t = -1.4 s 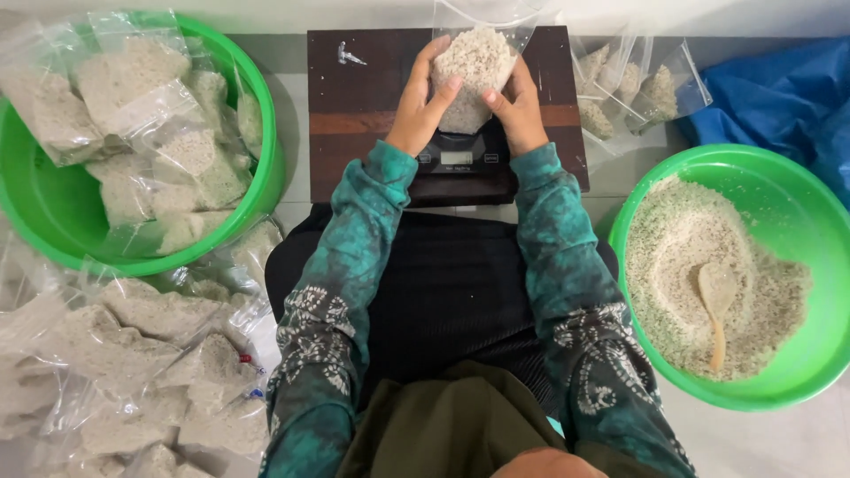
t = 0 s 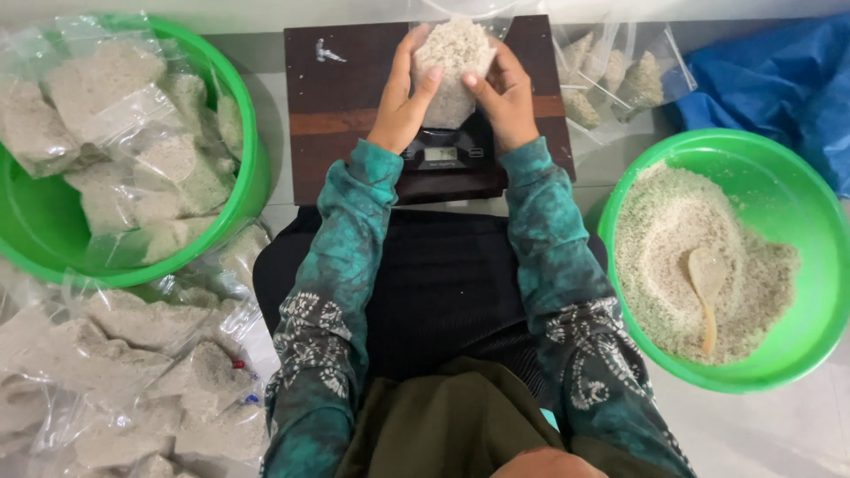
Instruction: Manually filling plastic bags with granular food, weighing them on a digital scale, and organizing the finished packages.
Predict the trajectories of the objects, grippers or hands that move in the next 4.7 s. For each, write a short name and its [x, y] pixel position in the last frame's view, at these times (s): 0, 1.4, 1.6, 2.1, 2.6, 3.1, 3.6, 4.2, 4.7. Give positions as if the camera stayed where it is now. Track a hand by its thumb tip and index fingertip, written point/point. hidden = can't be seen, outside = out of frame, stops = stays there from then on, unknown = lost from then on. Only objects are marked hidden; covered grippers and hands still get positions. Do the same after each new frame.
clear zip bag filled with grain: [453, 66] [646, 172] [644, 166] [645, 170] [717, 175] [709, 181] [730, 202] [733, 206] [701, 121]
left hand: [437, 74]/[426, 29] [635, 162]/[672, 150] [636, 161]/[674, 144] [627, 157]/[659, 148] [659, 191]/[694, 146] [683, 223]/[688, 172] [677, 224]/[710, 179] [684, 218]/[696, 186] [649, 168]/[665, 109]
right hand: [467, 81]/[475, 38] [741, 254]/[746, 244] [740, 254]/[745, 244] [743, 251]/[746, 240] [717, 244]/[733, 219] [722, 242]/[737, 210] [713, 233]/[715, 217] [681, 229]/[736, 211] [671, 162]/[710, 124]

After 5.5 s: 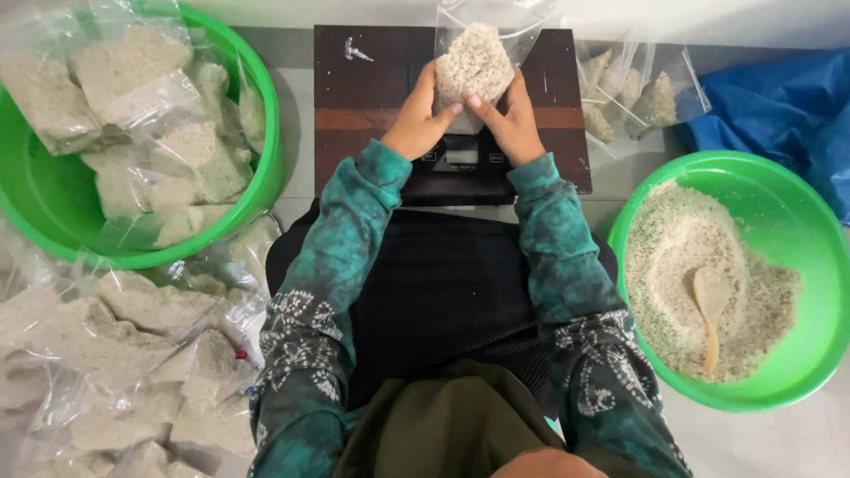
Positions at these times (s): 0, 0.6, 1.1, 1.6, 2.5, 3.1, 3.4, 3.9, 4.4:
left hand: [457, 109]/[447, 59] [463, 108]/[447, 41] [454, 91]/[433, 32] [450, 91]/[435, 32] [462, 114]/[448, 50] [470, 100]/[434, 21] [423, 67]/[389, 7] [440, 72]/[416, 9] [473, 74]/[453, 26]
right hand: [473, 101]/[493, 57] [488, 95]/[503, 50] [494, 87]/[506, 39] [492, 86]/[505, 40] [491, 100]/[506, 54] [509, 90]/[521, 40] [537, 77]/[546, 34] [535, 78]/[544, 34] [491, 75]/[503, 37]

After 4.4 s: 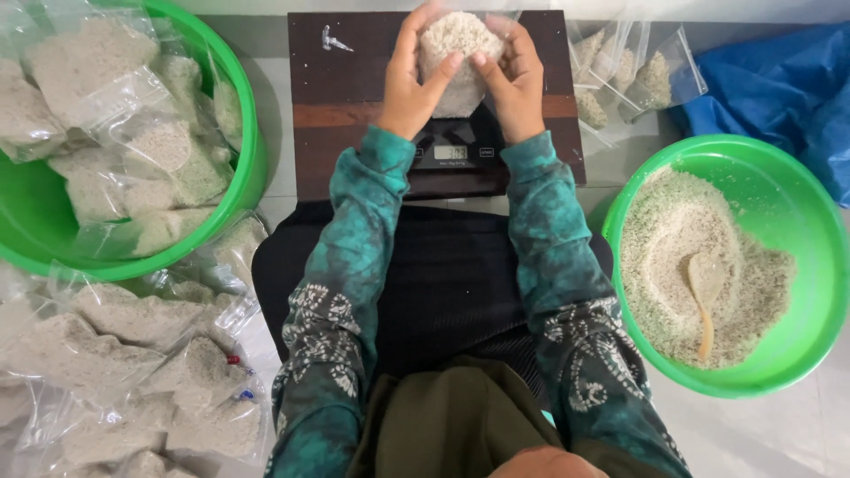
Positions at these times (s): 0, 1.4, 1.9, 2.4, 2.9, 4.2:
clear zip bag filled with grain: [460, 58] [473, 169] [474, 171] [490, 177] [490, 182] [487, 185]
left hand: [458, 60]/[436, 9] [447, 133]/[445, 118] [449, 133]/[451, 125] [481, 149]/[472, 126] [487, 163]/[473, 133] [485, 162]/[470, 139]
right hand: [477, 60]/[488, 20] [547, 134]/[542, 126] [516, 147]/[515, 132] [528, 153]/[529, 145] [509, 171]/[512, 158] [494, 172]/[507, 164]

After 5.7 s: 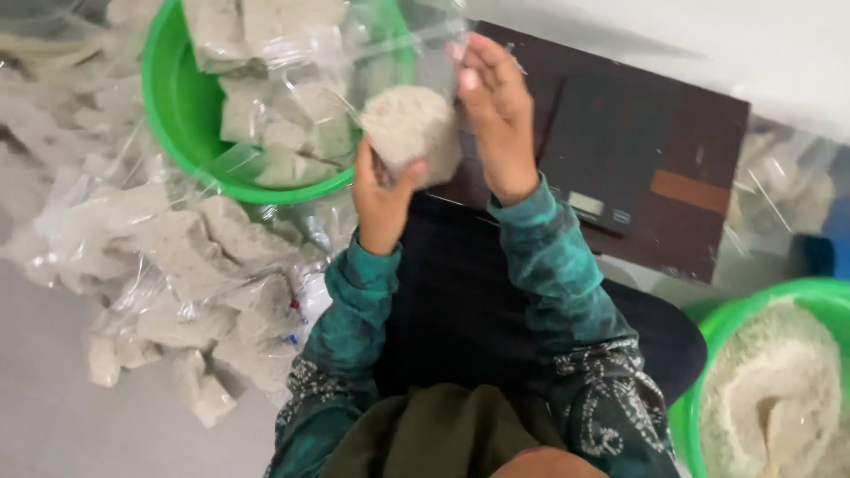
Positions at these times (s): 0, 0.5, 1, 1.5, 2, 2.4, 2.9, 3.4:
clear zip bag filled with grain: [409, 122] [283, 66] [272, 34] [268, 86] hidden hidden hidden hidden
empty clear zip bag: hidden hidden hidden hidden hidden hidden [295, 254] [363, 272]
left hand: [421, 169]/[379, 128] [301, 92]/[253, 79] [280, 57]/[239, 24] [239, 176]/[208, 148] [315, 293]/[287, 272] [327, 269]/[299, 268] [276, 262]/[275, 260] [304, 253]/[316, 244]
right hand: [464, 84]/[469, 42] [333, 109]/[334, 51] [319, 104]/[289, 44] [335, 158]/[320, 111] [347, 241]/[333, 209] [356, 263]/[345, 236] [364, 260]/[357, 232] [407, 239]/[397, 221]

